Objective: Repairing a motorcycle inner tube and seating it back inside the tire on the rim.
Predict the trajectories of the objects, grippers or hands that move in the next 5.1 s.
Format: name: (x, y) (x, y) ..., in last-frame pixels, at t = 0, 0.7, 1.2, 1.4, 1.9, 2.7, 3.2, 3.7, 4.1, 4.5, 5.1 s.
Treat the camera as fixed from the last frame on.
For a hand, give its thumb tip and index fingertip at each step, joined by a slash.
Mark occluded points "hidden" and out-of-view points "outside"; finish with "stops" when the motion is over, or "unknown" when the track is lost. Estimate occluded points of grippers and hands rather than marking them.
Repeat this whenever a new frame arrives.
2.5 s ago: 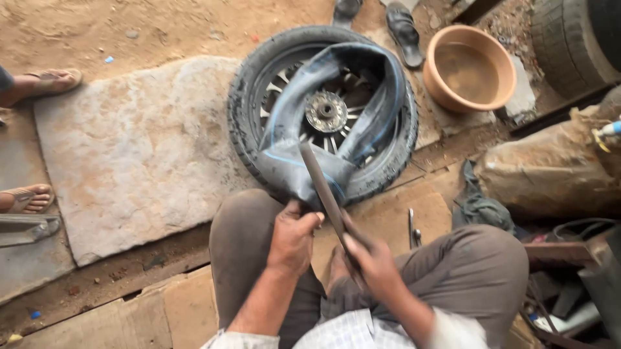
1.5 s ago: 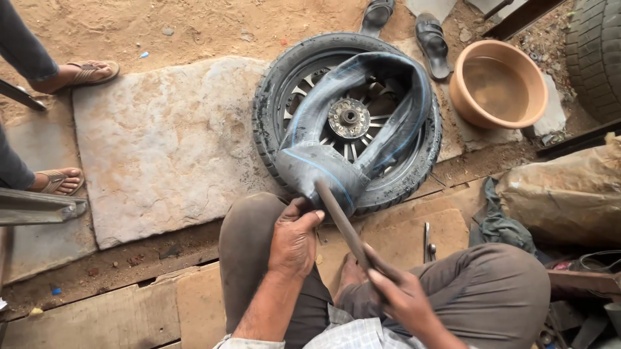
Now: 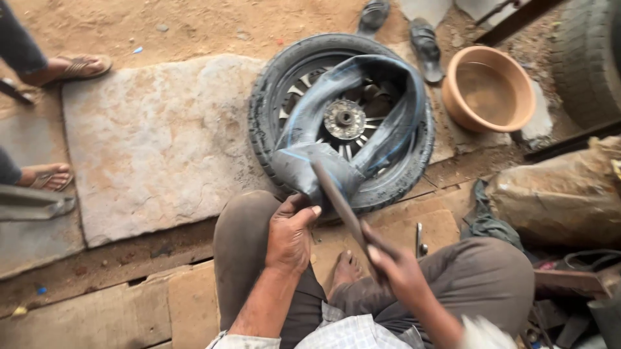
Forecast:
long metal hand file: (346, 216) (336, 223) (340, 236) (311, 165) (318, 179) (346, 210) (340, 194) (333, 169) (317, 169) (342, 235) (334, 214)
left hand: (316, 210)/(315, 194) (317, 211)/(317, 196) (315, 209)/(315, 195) (319, 209)/(318, 197) (323, 210)/(323, 199) (319, 209)/(316, 195) (322, 214)/(321, 199) (321, 214)/(319, 204) (323, 216)/(323, 208) (325, 220)/(327, 214) (327, 221)/(327, 215)
right hand: (368, 250)/(361, 225) (358, 260)/(350, 237) (362, 267)/(353, 243) (337, 210)/(330, 186) (342, 224)/(337, 200) (368, 245)/(362, 220) (360, 233)/(355, 210) (352, 218)/(349, 195) (339, 221)/(336, 196) (360, 269)/(355, 243) (357, 259)/(352, 234)

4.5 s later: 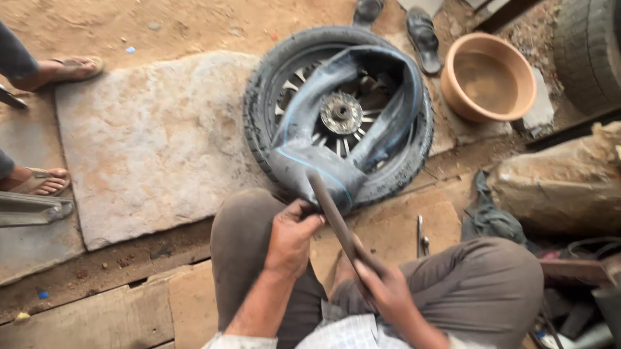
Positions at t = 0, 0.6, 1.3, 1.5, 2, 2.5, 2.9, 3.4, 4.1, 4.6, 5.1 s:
long metal hand file: (340, 230) (331, 209) (316, 145) (342, 218) (326, 176) (332, 204) (320, 201) (337, 220) (299, 156) (303, 175) (319, 196)
left hand: (322, 215)/(323, 208) (323, 216)/(324, 210) (320, 211)/(318, 201) (313, 212)/(311, 198) (319, 213)/(316, 194) (318, 215)/(309, 196) (316, 214)/(315, 199) (314, 217)/(311, 200) (314, 215)/(312, 199) (312, 218)/(312, 203) (317, 221)/(317, 202)
right hand: (358, 263)/(353, 237) (355, 254)/(349, 228) (339, 200)/(334, 176) (369, 251)/(361, 226) (348, 216)/(344, 186) (361, 245)/(352, 221) (347, 243)/(338, 220) (363, 262)/(356, 239) (329, 211)/(325, 187) (333, 225)/(328, 200) (347, 232)/(343, 212)

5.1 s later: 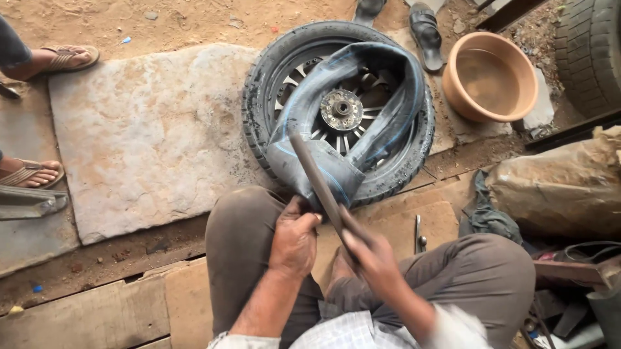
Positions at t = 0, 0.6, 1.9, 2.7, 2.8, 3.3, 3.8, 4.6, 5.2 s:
long metal hand file: (322, 192) (318, 175) (340, 186) (342, 226) (323, 180) (336, 211) (340, 235) (309, 142) (327, 155)
right hand: (350, 229)/(346, 209) (343, 222)/(338, 198) (364, 229)/(358, 205) (368, 267)/(359, 243) (346, 228)/(341, 205) (363, 253)/(357, 230) (367, 270)/(357, 246) (339, 203)/(334, 179) (353, 209)/(349, 185)

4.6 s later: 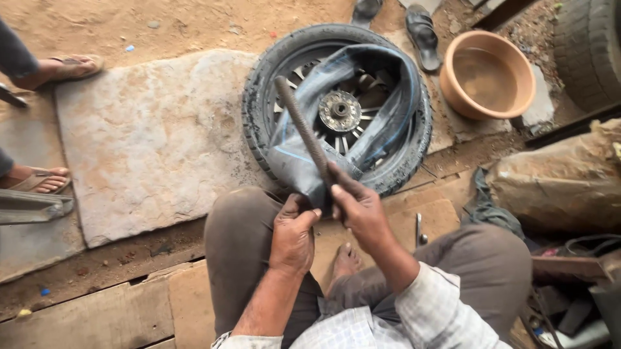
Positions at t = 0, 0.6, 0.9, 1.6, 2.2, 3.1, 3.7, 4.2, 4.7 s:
long metal hand file: (308, 139) (326, 151) (342, 224) (318, 165) (317, 154) (355, 237) (339, 227) (347, 239) (354, 243)
black inner tube with blue stripe: (313, 164) (312, 172) (314, 164) (317, 169) (316, 173) (324, 172) (318, 171) stops
right hand: (338, 198)/(334, 174) (353, 204)/(348, 180) (368, 262)/(360, 238) (339, 216)/(337, 189) (342, 207)/(340, 182) (378, 273)/(370, 248) (365, 269)/(359, 244) (376, 275)/(366, 252) (387, 280)/(376, 256)

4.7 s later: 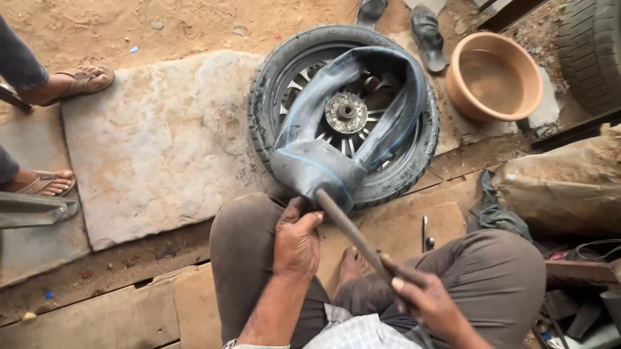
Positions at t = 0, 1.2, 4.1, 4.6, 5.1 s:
long metal hand file: (357, 240) (348, 230) hidden hidden hidden
black inner tube with blue stripe: (319, 165) (322, 170) (309, 158) stops
left hand: (319, 215)/(314, 196) (325, 219)/(324, 197) (273, 163)/(289, 162) (273, 157)/(287, 155) (280, 165)/(292, 164)
right hand: (391, 277)/(379, 253) (373, 262)/(364, 240) unknown

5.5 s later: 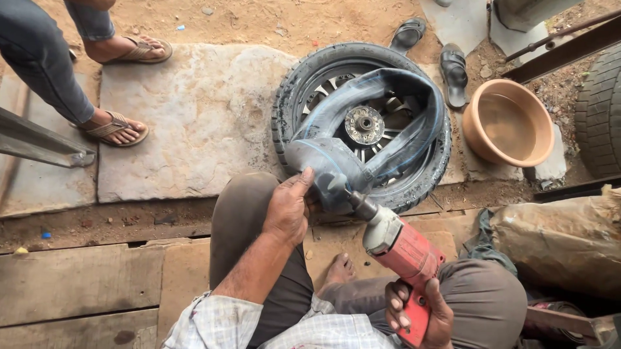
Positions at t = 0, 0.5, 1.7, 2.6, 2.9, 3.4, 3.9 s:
right hand: (439, 282)/(402, 291) (426, 272)/(394, 289) (429, 272)/(401, 291) (427, 265)/(399, 283) (425, 265)/(397, 284) (430, 273)/(402, 293) (432, 276)/(402, 295)

